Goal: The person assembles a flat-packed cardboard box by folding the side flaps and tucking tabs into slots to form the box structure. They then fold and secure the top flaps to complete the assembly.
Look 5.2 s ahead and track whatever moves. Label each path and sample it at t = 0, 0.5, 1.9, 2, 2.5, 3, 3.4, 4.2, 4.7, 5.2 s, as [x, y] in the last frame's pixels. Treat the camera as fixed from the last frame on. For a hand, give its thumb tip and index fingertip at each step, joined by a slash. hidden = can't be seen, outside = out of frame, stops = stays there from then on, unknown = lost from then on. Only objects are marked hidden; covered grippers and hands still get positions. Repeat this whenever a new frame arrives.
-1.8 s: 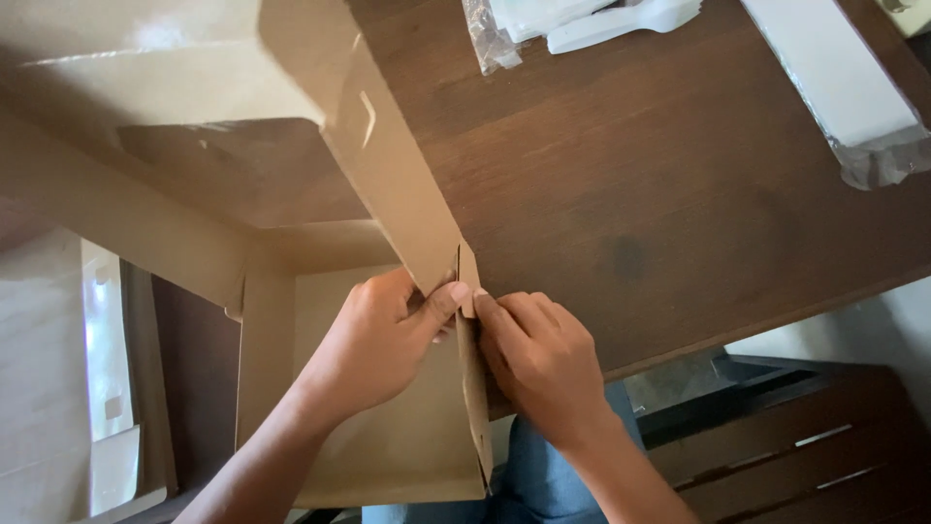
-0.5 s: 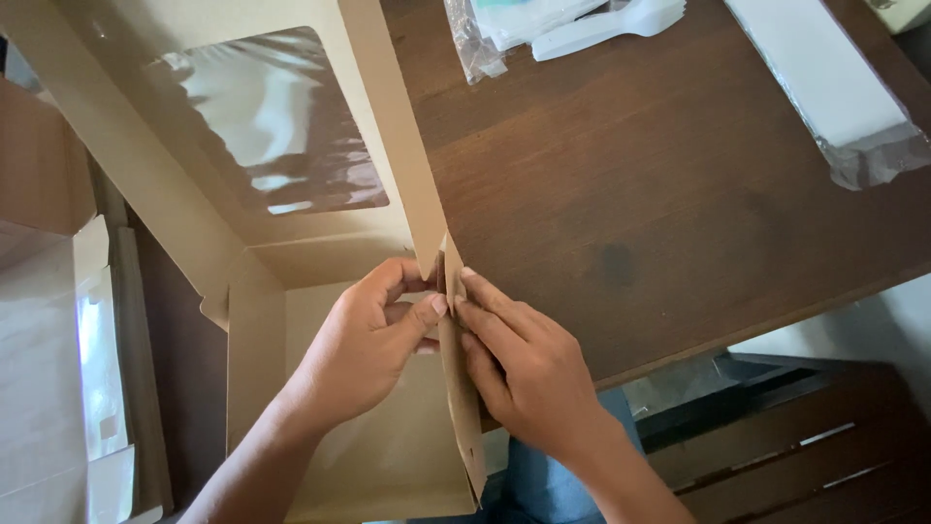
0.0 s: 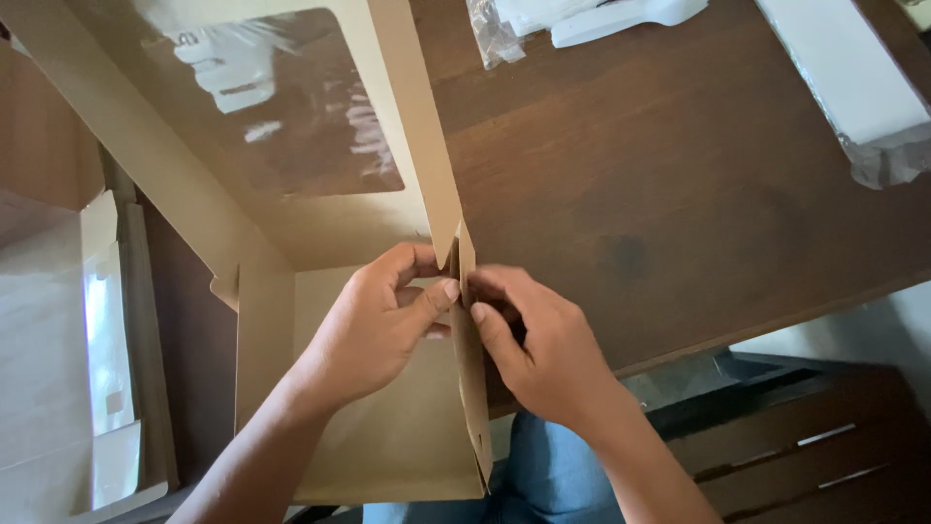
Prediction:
brown cardboard box with window lid: [337, 247] [343, 254] [353, 268] [351, 267] [350, 273] [341, 256] [344, 260] [337, 254] stops
left hand: [452, 282]/[466, 272] [456, 278]/[471, 268] [264, 289]/[241, 259] [263, 292]/[261, 259] [254, 245]/[261, 256] [227, 262]/[233, 261] [239, 259]/[243, 254] [232, 247]/[236, 250] [231, 275]/[227, 250] [256, 320]/[246, 245]
right hand: [483, 308]/[469, 282] [450, 279]/[470, 229] [459, 207]/[455, 191] [457, 206]/[455, 195] [445, 202]/[446, 204] [433, 181]/[418, 177] [402, 178]/[410, 188] [437, 196]/[434, 174] [446, 233]/[437, 220] [459, 241]/[459, 221]

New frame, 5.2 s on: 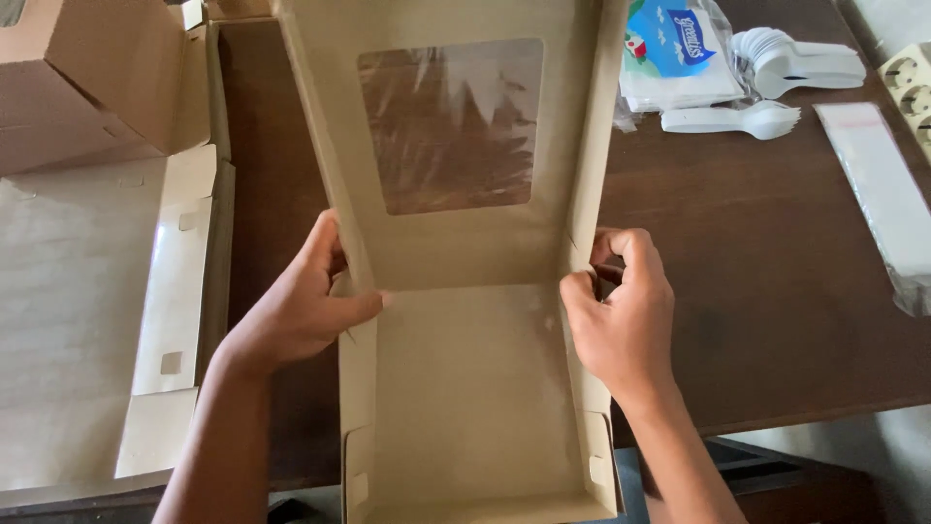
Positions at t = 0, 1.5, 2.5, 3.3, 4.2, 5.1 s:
brown cardboard box with window lid: [465, 265] [455, 214] [457, 226] [465, 223] [443, 224] [452, 225]
left hand: [376, 310]/[379, 235] [349, 215]/[352, 210] [584, 252]/[568, 244] [544, 250]/[542, 281] [530, 251]/[523, 265] [577, 243]/[560, 245]
right hand: [588, 279]/[599, 262] [548, 263]/[559, 189] [548, 293]/[557, 229] [581, 268]/[574, 228] [588, 255]/[582, 210] [576, 251]/[576, 208]

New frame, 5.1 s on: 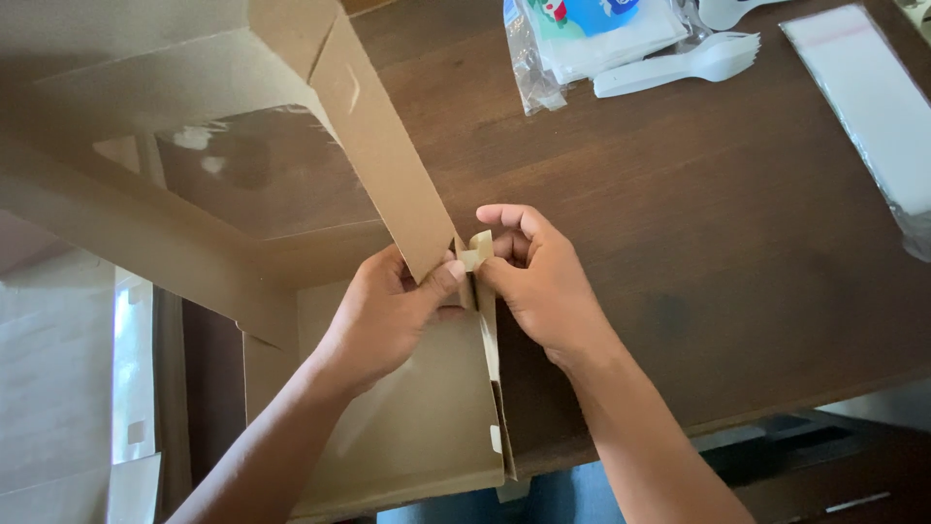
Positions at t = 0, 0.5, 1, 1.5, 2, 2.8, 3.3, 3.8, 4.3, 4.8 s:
brown cardboard box with window lid: [335, 265] [333, 266] [338, 260] [341, 261] [343, 261] [365, 269] [352, 264] [363, 264] [363, 266] [302, 293]
left hand: [470, 259]/[469, 259] [475, 263]/[474, 259] [477, 270]/[470, 255] [464, 267]/[468, 266] [471, 289]/[477, 295] [325, 430]/[317, 447] [238, 309]/[233, 289] [215, 306]/[250, 257] [230, 284]/[283, 267] [198, 306]/[273, 292]
right hand: [479, 265]/[481, 215] [478, 247]/[484, 230] [473, 254]/[477, 232] [465, 251]/[472, 269] [457, 250]/[474, 270] [480, 251]/[487, 236] [507, 246]/[519, 246] [528, 256]/[536, 250] [469, 245]/[508, 248] [378, 309]/[397, 308]

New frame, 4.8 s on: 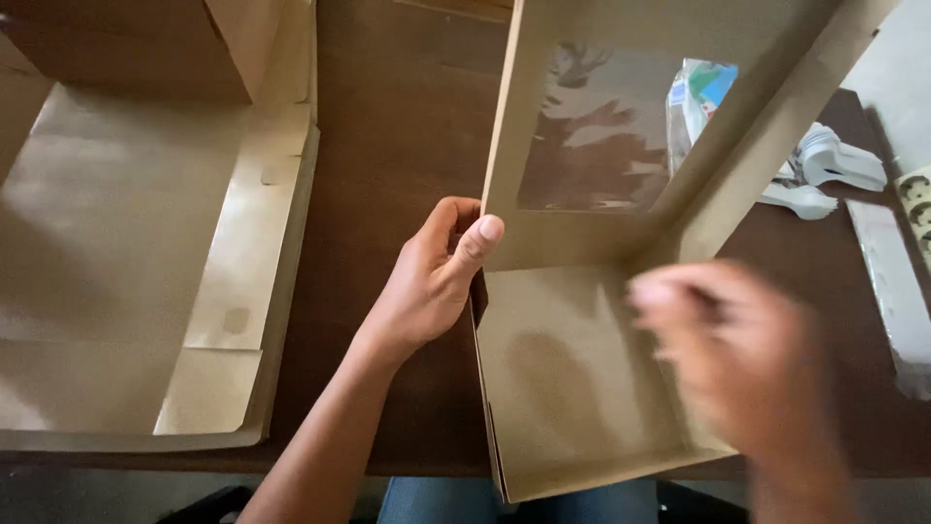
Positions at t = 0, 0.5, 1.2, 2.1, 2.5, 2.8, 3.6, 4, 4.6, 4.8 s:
brown cardboard box with window lid: [570, 247] [580, 239] [581, 281] [565, 251] [561, 254] [565, 252] [590, 266] stops
left hand: [491, 220]/[492, 234] [508, 233]/[495, 237] [463, 277]/[456, 286] [476, 281]/[467, 292] [476, 285]/[467, 293] [464, 281]/[467, 292] [447, 290]/[461, 302] [455, 298]/[462, 311] [455, 293]/[460, 309] [453, 289]/[462, 303]
right hand: [652, 287]/[643, 292] [475, 281]/[481, 289] [465, 296]/[477, 258] [473, 277]/[474, 271] [465, 264]/[460, 281] [464, 277]/[472, 271] [527, 276]/[529, 275] [508, 286]/[520, 269] [522, 288]/[521, 279] [527, 286]/[528, 281]

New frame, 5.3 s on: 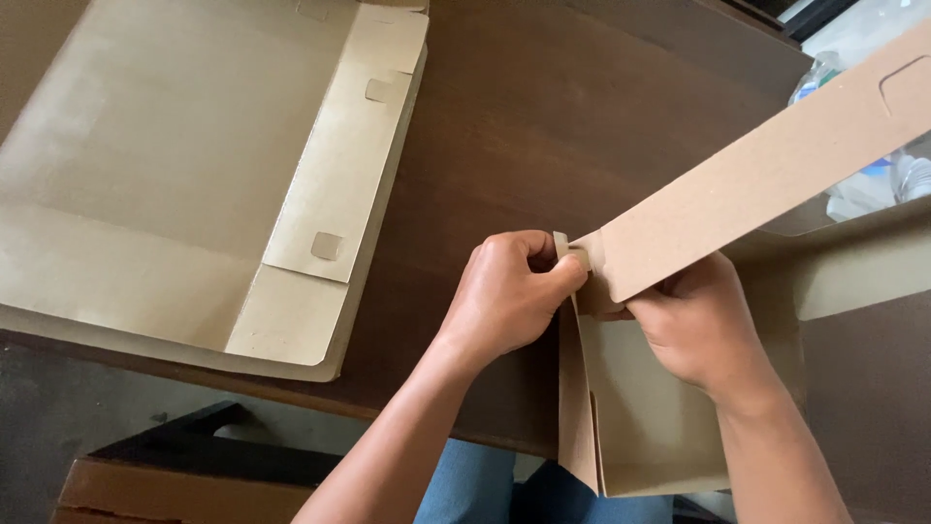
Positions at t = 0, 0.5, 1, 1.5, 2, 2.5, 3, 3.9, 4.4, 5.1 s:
brown cardboard box with window lid: [727, 271] [728, 271] [728, 270] [729, 273] [725, 269] [727, 272] [727, 271] [730, 270] [738, 273] [771, 280]
left hand: [571, 272]/[568, 288] [577, 272]/[570, 287] [574, 267]/[542, 290] [576, 272]/[547, 293] [616, 317]/[605, 236] [615, 303]/[592, 265] [617, 300]/[607, 244] [614, 320]/[586, 236] [630, 315]/[594, 237] [655, 324]/[603, 225]
right hand: [629, 276]/[636, 279] [628, 271]/[635, 270] [612, 276]/[596, 258] [592, 281]/[585, 252] [592, 276]/[582, 253] [600, 277]/[588, 259] [596, 272]/[580, 258] [619, 323]/[568, 301] [626, 334]/[574, 272] [645, 338]/[614, 327]

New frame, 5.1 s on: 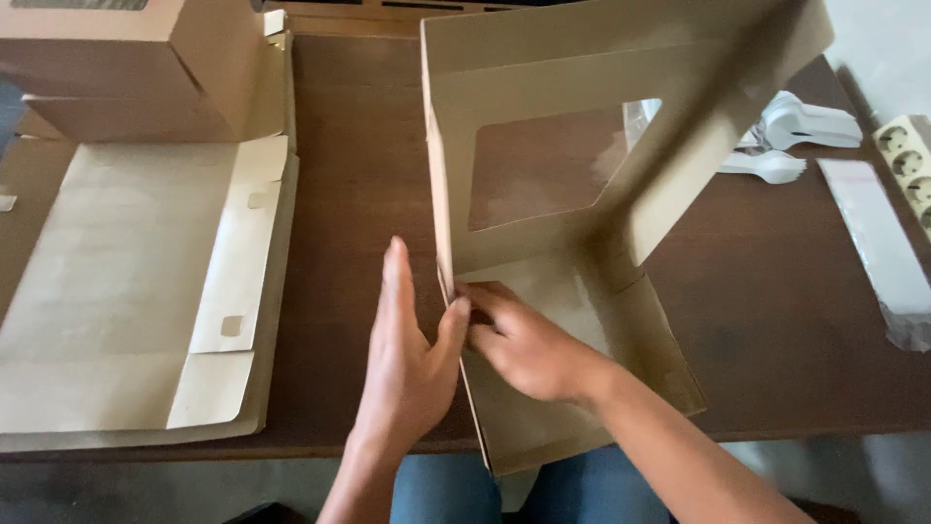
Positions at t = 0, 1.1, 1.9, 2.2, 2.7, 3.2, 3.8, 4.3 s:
brown cardboard box with window lid: [538, 245] [479, 254] [480, 260] [469, 261] [475, 258] [476, 255] [469, 257] [474, 264]
left hand: [457, 307]/[398, 245] [446, 206]/[417, 122] [412, 220]/[399, 178] [403, 214]/[394, 179] [419, 184]/[408, 111] [418, 181]/[420, 126] [409, 210]/[391, 182] [415, 199]/[414, 178]
right hand: [453, 320]/[434, 319] [481, 47]/[503, 123] [476, 198]/[489, 185] [472, 193]/[490, 190] [483, 192]/[493, 180] [492, 194]/[510, 190] [493, 195]/[509, 186] [499, 198]/[510, 187]

